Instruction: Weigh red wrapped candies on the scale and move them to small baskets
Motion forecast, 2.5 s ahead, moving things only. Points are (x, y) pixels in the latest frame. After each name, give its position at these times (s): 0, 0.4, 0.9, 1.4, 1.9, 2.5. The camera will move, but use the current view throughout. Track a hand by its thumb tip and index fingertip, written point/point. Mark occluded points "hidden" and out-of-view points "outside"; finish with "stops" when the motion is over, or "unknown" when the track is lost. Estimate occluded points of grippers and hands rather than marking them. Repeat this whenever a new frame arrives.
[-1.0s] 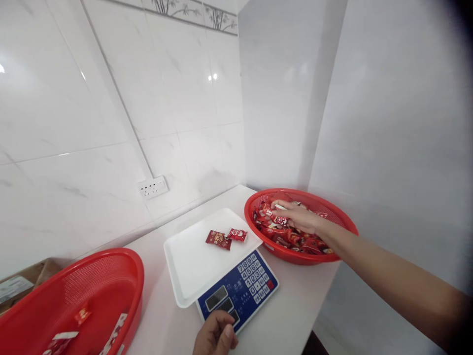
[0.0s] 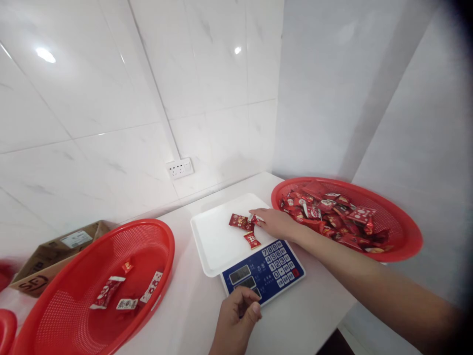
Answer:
red and white candy packet: hidden hidden (259, 301) (263, 295) (261, 301) (231, 243)
left hand: (257, 300)/(258, 304) (254, 297)/(255, 300) (267, 312)/(260, 281) (251, 293)/(253, 284) (247, 292)/(254, 288) (223, 290)/(220, 271)
right hand: (257, 220)/(248, 213) (242, 220)/(234, 213) (261, 293)/(244, 270) (263, 288)/(263, 295) (261, 300)/(261, 306) (243, 240)/(238, 230)

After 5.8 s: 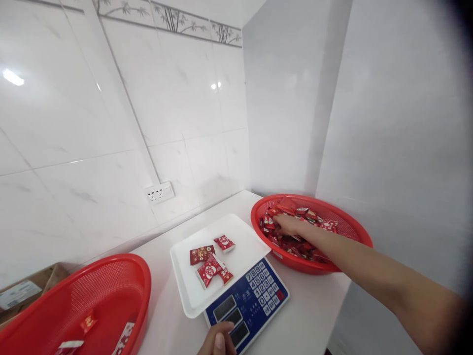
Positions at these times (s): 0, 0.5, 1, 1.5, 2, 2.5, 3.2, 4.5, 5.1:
dark red candy packet: hidden hidden (259, 264) (234, 345) (247, 332) (244, 305) (235, 257) hidden hidden
right hand: (274, 229)/(272, 224) (281, 217)/(281, 217) (261, 258)/(263, 261) (237, 352)/(246, 354) (249, 311)/(257, 332) (245, 288)/(252, 300) (250, 252)/(248, 241) (251, 236)/(248, 232) (238, 243)/(232, 242)

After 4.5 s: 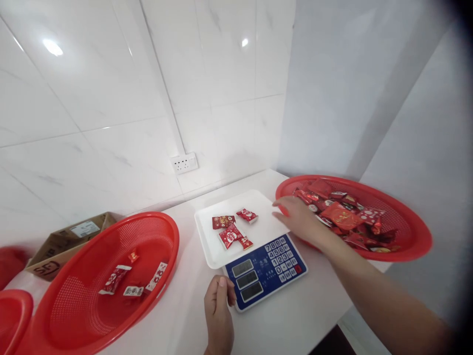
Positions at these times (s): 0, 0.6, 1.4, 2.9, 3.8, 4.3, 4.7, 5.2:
red and white candy packet: (247, 215) (251, 215) (273, 301) (274, 310) (264, 305) (271, 317) stops
small red candy: (245, 243) (245, 243) (245, 243) (245, 243) (245, 243) (244, 232) (243, 224) (242, 223)
left hand: (221, 276)/(232, 292) (225, 277)/(237, 290) (279, 312)/(280, 319) (277, 312)/(278, 336) (262, 302)/(264, 301) (271, 317)/(272, 314) (272, 316)/(273, 315) (277, 321)/(276, 321)
right hand: (276, 211)/(273, 207) (262, 215)/(254, 214) (284, 296)/(272, 285) (273, 294)/(273, 332) (264, 253)/(267, 264) (236, 231)/(229, 227) (245, 227)/(237, 223) (232, 242)/(228, 242)

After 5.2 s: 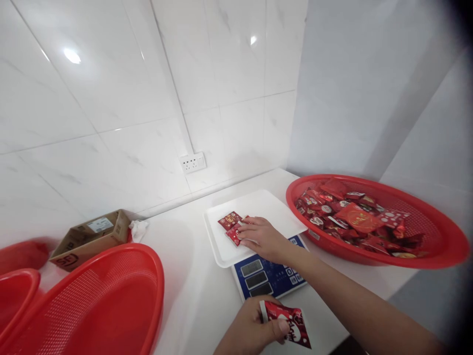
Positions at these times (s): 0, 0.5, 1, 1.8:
red and white candy packet: (286, 322) (290, 321) (284, 306) (292, 306)
left hand: (290, 324)/(288, 324) (294, 320)/(291, 328) (285, 303)/(290, 318) (283, 302)/(288, 318)
right hand: (241, 243)/(237, 242) (298, 305)/(302, 322) (286, 297)/(300, 313) (297, 295)/(304, 310)

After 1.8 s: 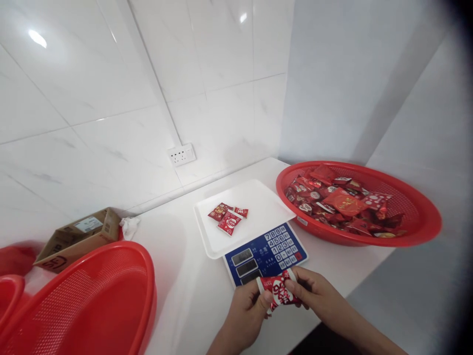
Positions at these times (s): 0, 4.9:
right hand: (283, 280)/(290, 292) (266, 223)/(265, 216)

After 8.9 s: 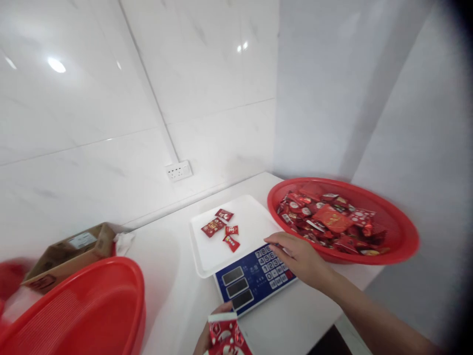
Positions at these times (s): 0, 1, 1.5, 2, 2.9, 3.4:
red and white candy packet: hidden hidden hidden outside (272, 343) outside
red and white candy packet: hidden hidden hidden (255, 320) (252, 315) (261, 352)
red packet with round white logo: hidden hidden hidden (277, 247) (263, 272) (248, 235)
right hand: (271, 247)/(261, 244) (293, 212)/(290, 206) (291, 209)/(290, 205) (286, 242)/(280, 241) (262, 280)/(252, 267) (249, 231)/(252, 214)

